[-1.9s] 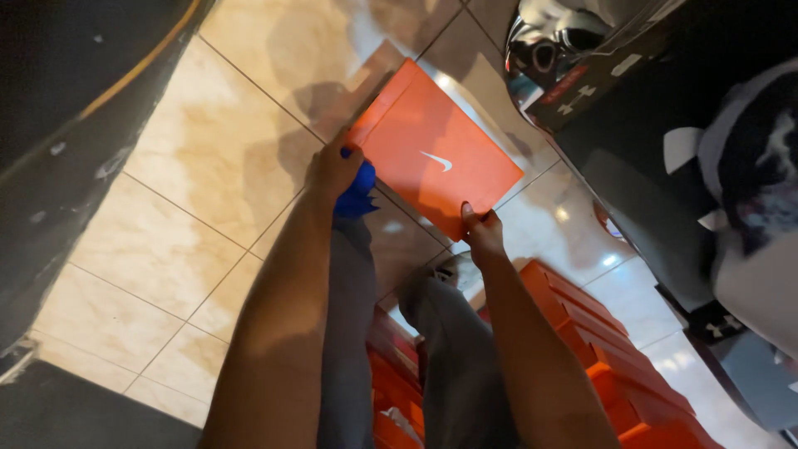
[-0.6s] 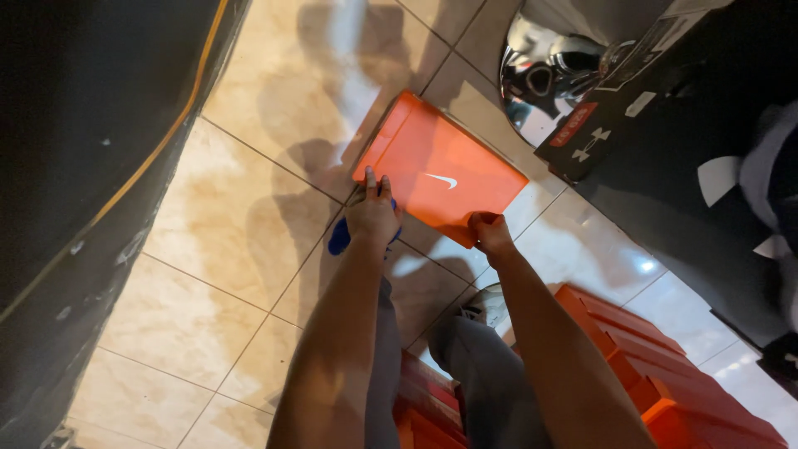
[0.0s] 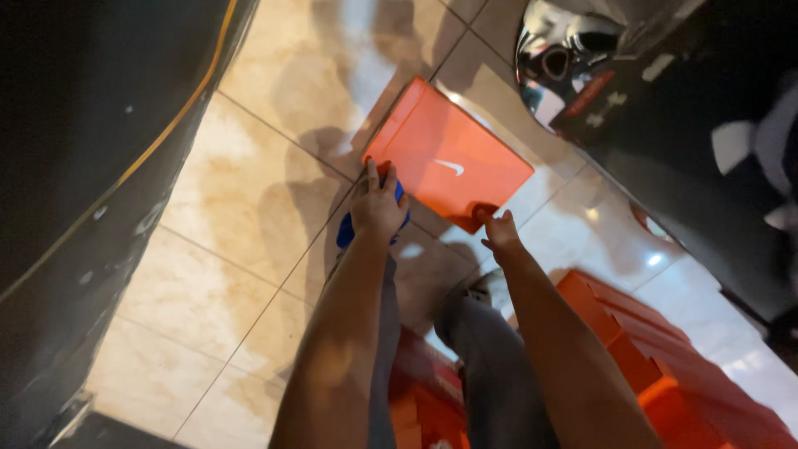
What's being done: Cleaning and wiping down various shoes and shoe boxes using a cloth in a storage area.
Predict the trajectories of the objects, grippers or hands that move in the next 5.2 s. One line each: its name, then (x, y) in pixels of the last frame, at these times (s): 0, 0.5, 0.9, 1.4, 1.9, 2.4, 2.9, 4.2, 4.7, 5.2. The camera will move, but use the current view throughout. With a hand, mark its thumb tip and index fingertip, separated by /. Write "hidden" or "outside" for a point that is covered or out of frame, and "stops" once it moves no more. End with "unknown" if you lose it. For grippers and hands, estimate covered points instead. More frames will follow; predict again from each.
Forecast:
blue cloth: (355, 224) outside outside outside outside outside outside outside outside outside
left hand: (406, 199)/(391, 170) outside outside outside outside outside outside outside outside outside
right hand: (476, 209)/(504, 211) (675, 438)/(622, 380) outside outside outside outside outside outside outside outside

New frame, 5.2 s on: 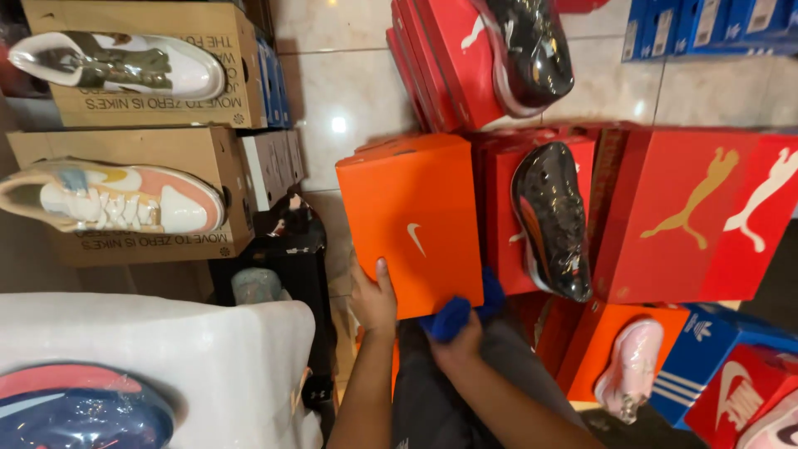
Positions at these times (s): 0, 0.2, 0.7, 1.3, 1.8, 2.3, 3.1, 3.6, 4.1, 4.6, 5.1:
orange Nike shoe box: (411, 232) (416, 225) (417, 223) (416, 207) (427, 219) (426, 220) (424, 227) (490, 230) (499, 228) (495, 238) (481, 233)
blue cloth: (454, 317) (418, 318) (449, 335) (387, 244) (360, 165) (366, 227) (373, 314) (558, 219) (556, 300) (551, 280) (563, 197)
left hand: (381, 263)/(354, 251) (386, 259)/(357, 249) (388, 256)/(360, 243) (441, 280)/(425, 250) (362, 164)/(337, 150) (360, 223)/(361, 209) (370, 314)/(365, 298) (550, 223)/(560, 174) (544, 305)/(556, 275) (509, 263)/(519, 236) (560, 253)/(557, 225)
right hand: (469, 302)/(456, 303) (432, 297)/(425, 300) (472, 320)/(458, 317) (444, 253)/(434, 235) (430, 243)/(444, 204) (431, 241)/(444, 203) (441, 243)/(453, 199) (590, 299)/(604, 219) (611, 286)/(607, 210) (606, 281)/(610, 206) (591, 280)/(599, 204)

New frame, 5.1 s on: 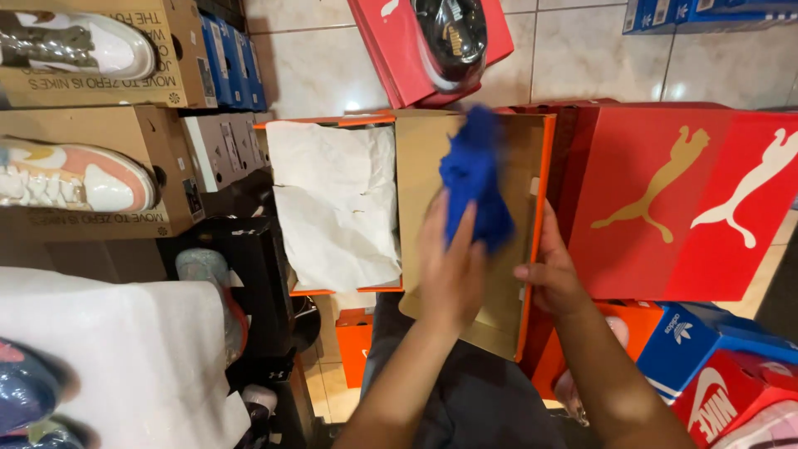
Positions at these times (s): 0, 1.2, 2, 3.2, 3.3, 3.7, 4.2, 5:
blue cloth: (476, 181) (467, 167) (499, 280) (513, 248) (516, 182) (508, 272) (452, 164) (446, 141)
left hand: (475, 241)/(466, 210) (465, 205)/(454, 184) (476, 293)/(483, 279) (509, 266)/(500, 261) (510, 213)/(498, 206) (507, 313)/(498, 293) (472, 191)/(450, 192) (464, 151)/(443, 154)
right hand: (516, 272)/(537, 190) (510, 280)/(527, 196) (536, 280)/(550, 192) (544, 279)/(548, 210) (539, 274)/(545, 204) (546, 278)/(546, 200) (538, 274)/(544, 196) (534, 271)/(538, 191)

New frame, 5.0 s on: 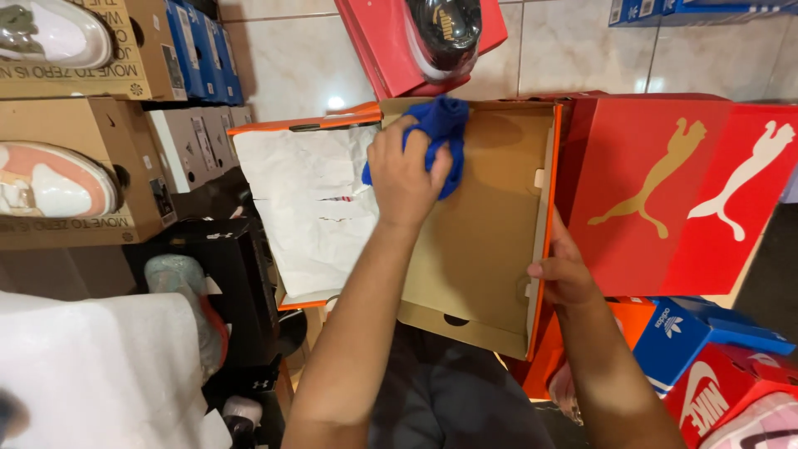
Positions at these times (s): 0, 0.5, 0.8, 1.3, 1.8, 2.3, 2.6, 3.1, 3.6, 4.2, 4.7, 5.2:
orange Nike shoe box: (394, 218) (393, 217) (392, 219) (399, 215) (394, 216) (407, 216) (405, 228) (282, 234) (350, 205) (354, 203) (341, 271) (374, 437)
blue cloth: (434, 137) (509, 252) (467, 272) (464, 152) (407, 133) (495, 296) (406, 151) (321, 361) (378, 329) (378, 319) (379, 359) outside
left hand: (454, 147)/(431, 151) (519, 291)/(496, 274) (457, 290)/(445, 283) (476, 175)/(450, 172) (428, 152)/(410, 158) (479, 303)/(478, 300) (418, 178)/(388, 149) (302, 350)/(309, 339) (341, 300)/(337, 286) (320, 294)/(340, 288) (330, 341)/(355, 324) outside
right hand: (529, 273)/(531, 189) (534, 273)/(532, 197) (528, 280)/(527, 191) (528, 275)/(534, 191) (522, 280)/(534, 194) (540, 278)/(552, 192) (485, 307)/(529, 206) (238, 269)/(249, 200) (299, 239)/(288, 185) (353, 152)/(347, 100) (312, 272)/(320, 197) (366, 431)/(362, 390)

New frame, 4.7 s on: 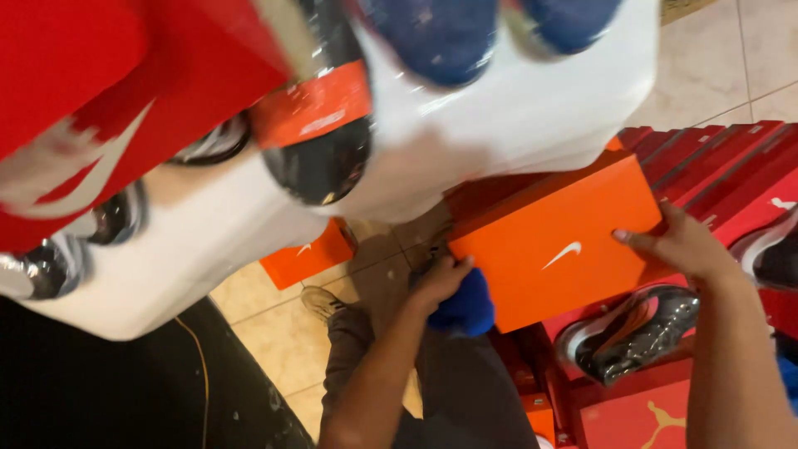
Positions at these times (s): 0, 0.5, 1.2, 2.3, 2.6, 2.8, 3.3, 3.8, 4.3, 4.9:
orange Nike shoe box: (559, 243) (329, 326) (311, 294) (319, 255) (315, 253) (305, 259) (312, 272) stops
blue cloth: (466, 303) (274, 383) (276, 340) (282, 297) (280, 293) (277, 299) (334, 337) (390, 344) (365, 276) (350, 257)
left hand: (478, 257)/(462, 262) (272, 338)/(276, 337) (265, 313)/(267, 307) (268, 279)/(269, 274) (265, 279)/(262, 274) (262, 285)/(249, 279) (329, 317)/(322, 303) (388, 327)/(386, 315) (358, 265)/(342, 249) (341, 239)/(330, 219)
right hand: (610, 237)/(646, 214) (365, 322)/(389, 295) (333, 290)/(355, 275) (354, 245)/(362, 239) (353, 243)/(360, 236) (341, 253)/(365, 234) (385, 288)/(384, 274) (442, 308)/(446, 294) (395, 296)/(398, 291) (348, 280)/(355, 274)

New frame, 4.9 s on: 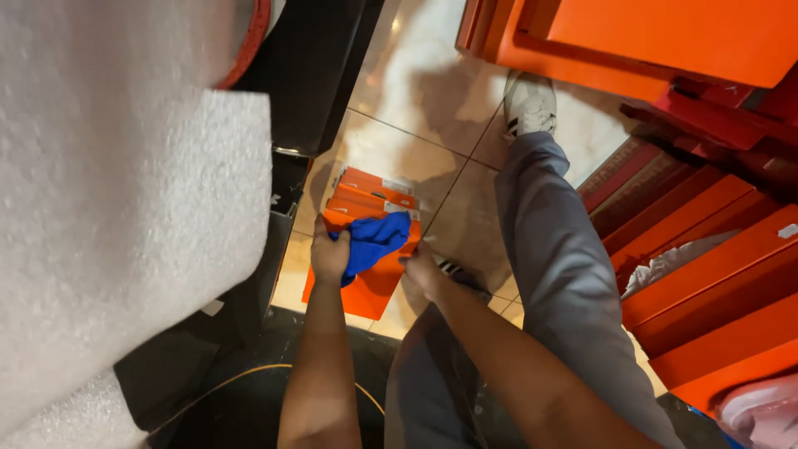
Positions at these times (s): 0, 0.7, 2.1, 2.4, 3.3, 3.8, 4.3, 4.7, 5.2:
orange Nike shoe box: (680, 35) (680, 35) (559, 49) (688, 203) hidden hidden hidden hidden hidden
blue cloth: (374, 242) (370, 238) outside hidden hidden hidden hidden hidden hidden
left hand: (344, 232)/(320, 216) (346, 231)/(319, 215) (464, 127)/(436, 121) (399, 270)/(378, 205) unknown
right hand: (398, 261)/(405, 246) (396, 254)/(408, 236) outside unknown

